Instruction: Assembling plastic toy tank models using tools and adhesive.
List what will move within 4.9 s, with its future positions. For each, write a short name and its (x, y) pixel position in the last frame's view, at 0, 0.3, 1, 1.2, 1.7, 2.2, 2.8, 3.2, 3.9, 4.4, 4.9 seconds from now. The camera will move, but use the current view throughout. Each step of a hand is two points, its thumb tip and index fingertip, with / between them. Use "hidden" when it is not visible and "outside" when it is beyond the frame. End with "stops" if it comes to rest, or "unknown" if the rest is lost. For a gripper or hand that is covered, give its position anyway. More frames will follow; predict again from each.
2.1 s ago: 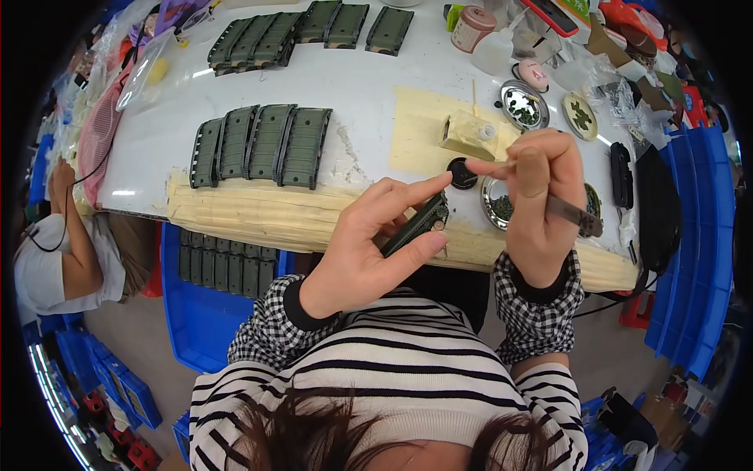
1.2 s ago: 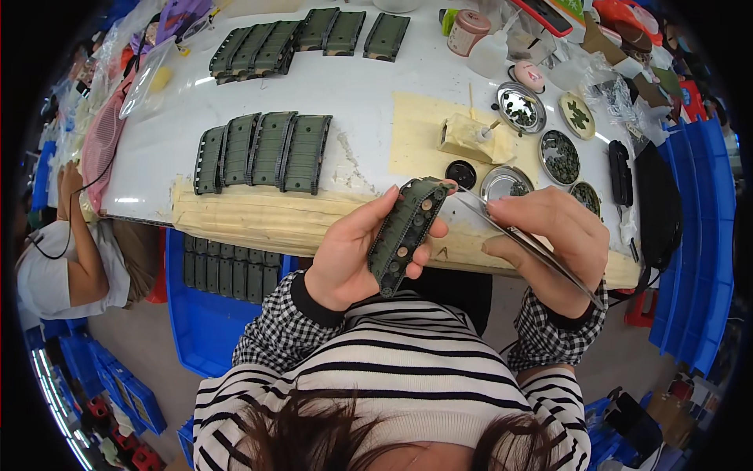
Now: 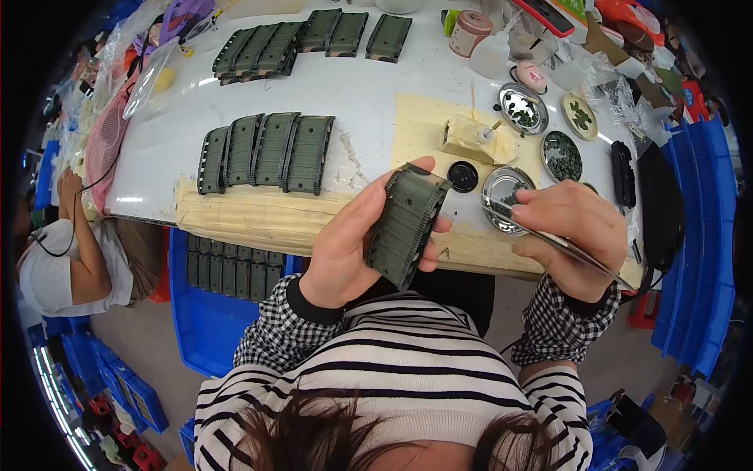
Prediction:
metal tweezers: (558, 246) (559, 222) (539, 243) (521, 279) (513, 277) (512, 277) (568, 231) (562, 235) (567, 241) (574, 233) (557, 214)
green camouflage toy tank hull: (407, 225) (422, 213) (438, 227) (436, 232) (436, 234) (436, 233) (432, 223) (372, 166) (330, 145) stops
green camouflage toy tank hull: (280, 47) (280, 47) (280, 47) (280, 47) (280, 47) (280, 47) (280, 47) (280, 47) (280, 47) (286, 4) (393, 216)
left hand: (373, 182)/(427, 165) (384, 218)/(402, 155) (408, 237)/(432, 179) (411, 243)/(439, 184) (415, 247)/(442, 193) (418, 247)/(439, 191) (394, 219)/(417, 163) (379, 185)/(369, 126) (302, 76)/(281, 68) (311, 14)/(278, 31) (378, 182)/(392, 151)
right hand: (508, 241)/(521, 206) (521, 218)/(523, 186) (494, 245)/(510, 198) (460, 277)/(466, 229) (453, 270)/(453, 228) (447, 258)/(450, 230) (569, 221)/(523, 192) (555, 227)/(518, 207) (555, 231)/(526, 212) (545, 216)/(541, 204) (526, 200)/(522, 197)

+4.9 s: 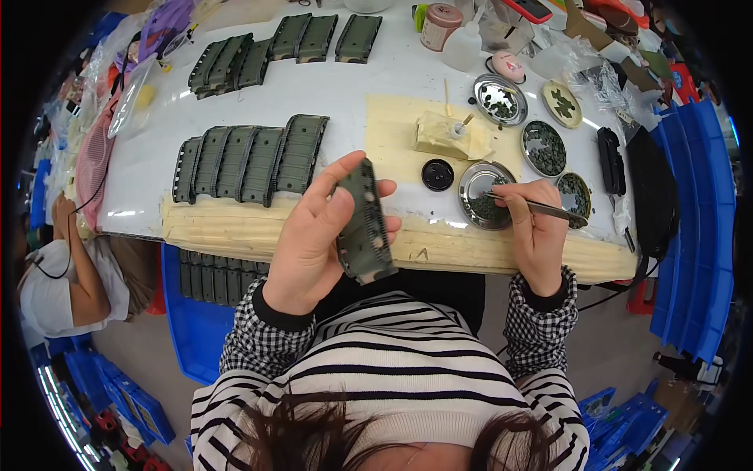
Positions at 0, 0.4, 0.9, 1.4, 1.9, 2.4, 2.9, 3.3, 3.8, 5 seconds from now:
metal tweezers: (539, 207) (545, 213) (509, 246) (517, 204) (425, 37) (412, 44) (413, 44) (459, 25) (495, 153) (498, 169)
green camouflage toy tank hull: (364, 221) (388, 218) (418, 216) (385, 226) (352, 208) (351, 191) (340, 184) (349, 162) (374, 184) (370, 187)
left hand: (343, 189)/(361, 155) (383, 203)/(399, 185) (417, 203)/(430, 215) (379, 209)/(392, 228) (344, 192)/(358, 212) (343, 178)/(357, 198) (327, 167)/(342, 185) (354, 155)/(374, 139) (394, 186)/(403, 175) (396, 198)/(400, 189)
right hand: (505, 195)/(501, 191) (519, 195)/(505, 190) (453, 234)/(450, 209) (491, 187)/(467, 172) (402, 54)/(404, 62) (387, 59)/(389, 68) (387, 58)/(392, 71) (414, 39)/(401, 65) (426, 163)/(416, 165) (442, 169)/(422, 177)

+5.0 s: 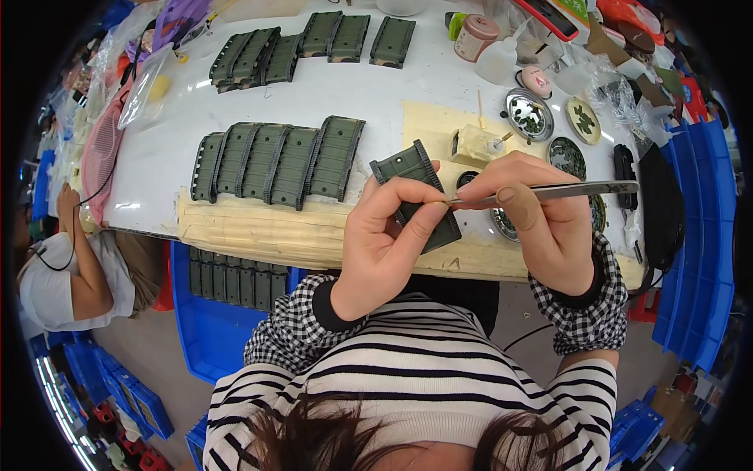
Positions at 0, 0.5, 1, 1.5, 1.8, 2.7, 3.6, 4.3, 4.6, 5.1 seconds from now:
metal tweezers: (544, 192) (547, 209) (529, 205) (543, 249) (541, 250) (530, 264) (520, 307) (528, 305) stops
green camouflage toy tank hull: (415, 198) (411, 208) (400, 210) (405, 206) (404, 207) (401, 211) (419, 216) (432, 216) stops
left hand: (438, 210)/(442, 201) (406, 219)/(367, 140) (394, 210)/(383, 152) (388, 200)/(388, 153) (391, 204)/(385, 153) (391, 211)/(387, 158) (416, 203)/(410, 158) (433, 202)/(428, 162) (432, 202)/(429, 166) (430, 207)/(429, 170)
right hand: (495, 188)/(471, 193) (524, 191)/(502, 191) (500, 189)/(489, 187) (521, 236)/(488, 225) (514, 234)/(486, 225) (494, 242)/(478, 231) (465, 308)/(474, 262) (476, 306)/(490, 263) (474, 312)/(489, 265) (480, 305)/(488, 268)

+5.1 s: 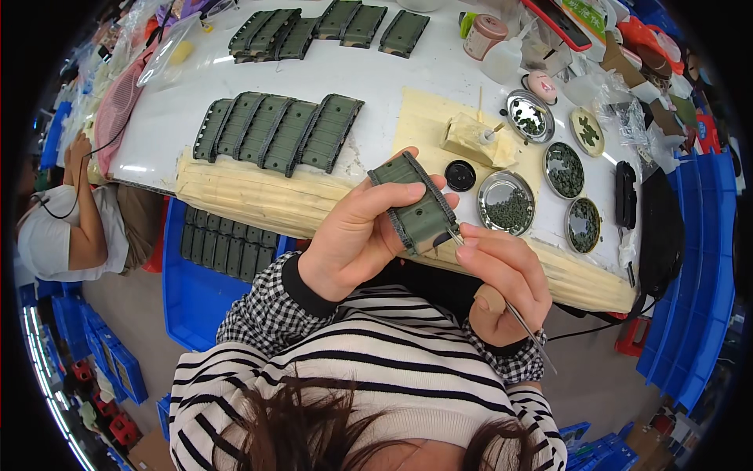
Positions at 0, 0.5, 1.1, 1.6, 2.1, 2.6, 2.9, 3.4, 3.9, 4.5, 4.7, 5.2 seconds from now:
metal tweezers: (505, 300) (504, 296) (572, 272) (553, 219) (553, 218) (526, 260) (530, 244) (525, 245) (529, 204) (545, 245) (502, 266) (502, 265)
green camouflage toy tank hull: (413, 203) (411, 205) (403, 201) (401, 191) (417, 203) (451, 238) (443, 238) (441, 240) (403, 189) (395, 180) (405, 181) (404, 181)
left hand: (412, 185)/(420, 154) (410, 189)/(418, 156) (404, 183)/(408, 145) (411, 184)/(410, 149) (415, 184)/(429, 190) (439, 186)/(462, 217) (434, 190)/(443, 224) (431, 186)/(440, 229) (376, 165)/(385, 120) (368, 155)/(371, 124) (379, 158)/(380, 132) (384, 161)/(380, 134)
right hand: (452, 291)/(461, 250) (457, 284)/(461, 248) (555, 254)/(536, 225) (531, 199)/(527, 198) (531, 198)/(526, 197) (482, 242)/(481, 216) (487, 241)/(476, 214) (488, 234)/(469, 215) (500, 185)/(488, 182) (514, 214)/(491, 206) (471, 249)/(452, 227) (463, 242)/(448, 221)

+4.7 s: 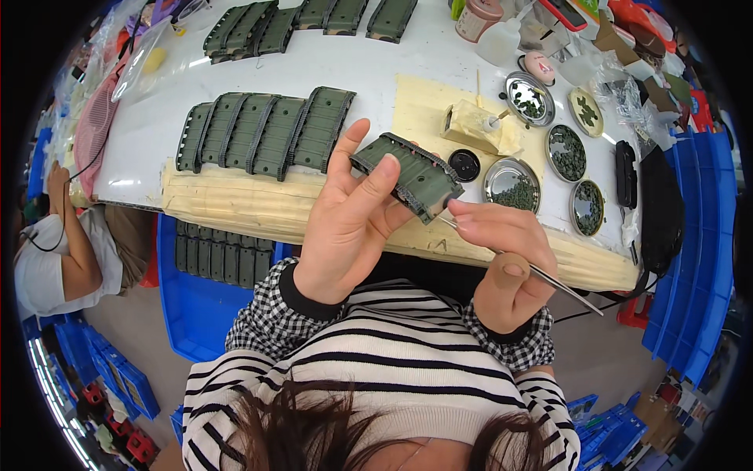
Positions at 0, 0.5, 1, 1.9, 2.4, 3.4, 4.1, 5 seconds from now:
metal tweezers: (521, 265) (520, 263) (510, 278) (504, 291) (530, 277) (529, 255) (510, 274) (511, 283)
green camouflage toy tank hull: (408, 177) (407, 176) (410, 176) (412, 176) (414, 176) (422, 149) (430, 161) (423, 169)
right hand: (489, 250)/(467, 226) (478, 241)/(461, 219) (463, 257)/(455, 228) (446, 273)/(453, 236) (520, 297)/(489, 234) (499, 243)/(505, 198) (466, 235)/(460, 202) (460, 241)/(462, 208)

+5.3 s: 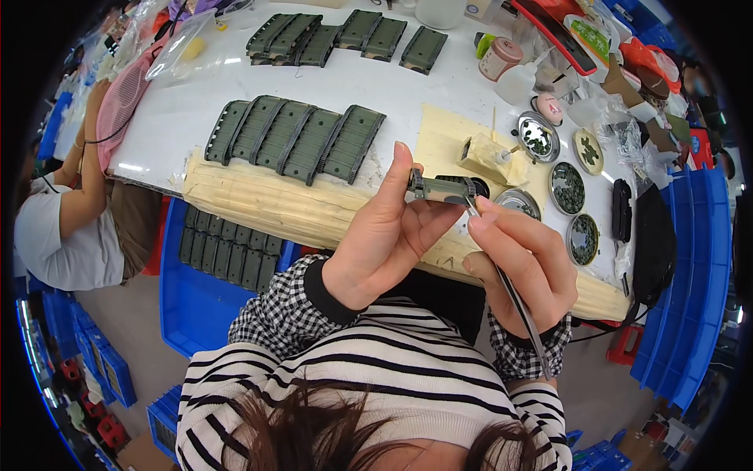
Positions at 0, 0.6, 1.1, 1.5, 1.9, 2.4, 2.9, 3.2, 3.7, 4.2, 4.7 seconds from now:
metal tweezers: (511, 288) (494, 300) (497, 295) (548, 252) (503, 230) (511, 226) (515, 249) (520, 265) (530, 289) stops
green camouflage toy tank hull: (442, 188) (438, 195) (440, 190) (440, 183) (452, 191) (455, 191) (461, 209) (429, 201) (418, 204) (421, 206) (427, 215)
left hand: (396, 137)/(437, 169) (395, 145)/(433, 174) (396, 150)/(442, 166) (394, 141)/(448, 168) (404, 150)/(457, 174) (413, 163)/(462, 185) (414, 173)/(470, 188) (405, 188)/(428, 146) (411, 192)/(409, 139) (411, 196)/(414, 144) (413, 200)/(428, 160)
right hand: (469, 253)/(474, 222) (471, 263)/(474, 230) (471, 256)/(476, 223) (498, 231)/(514, 198) (465, 208)/(482, 177) (473, 201)/(488, 175) (473, 222)/(494, 194) (482, 273)/(515, 212) (502, 277)/(503, 251) (495, 274)/(493, 251) (505, 274)/(499, 258)

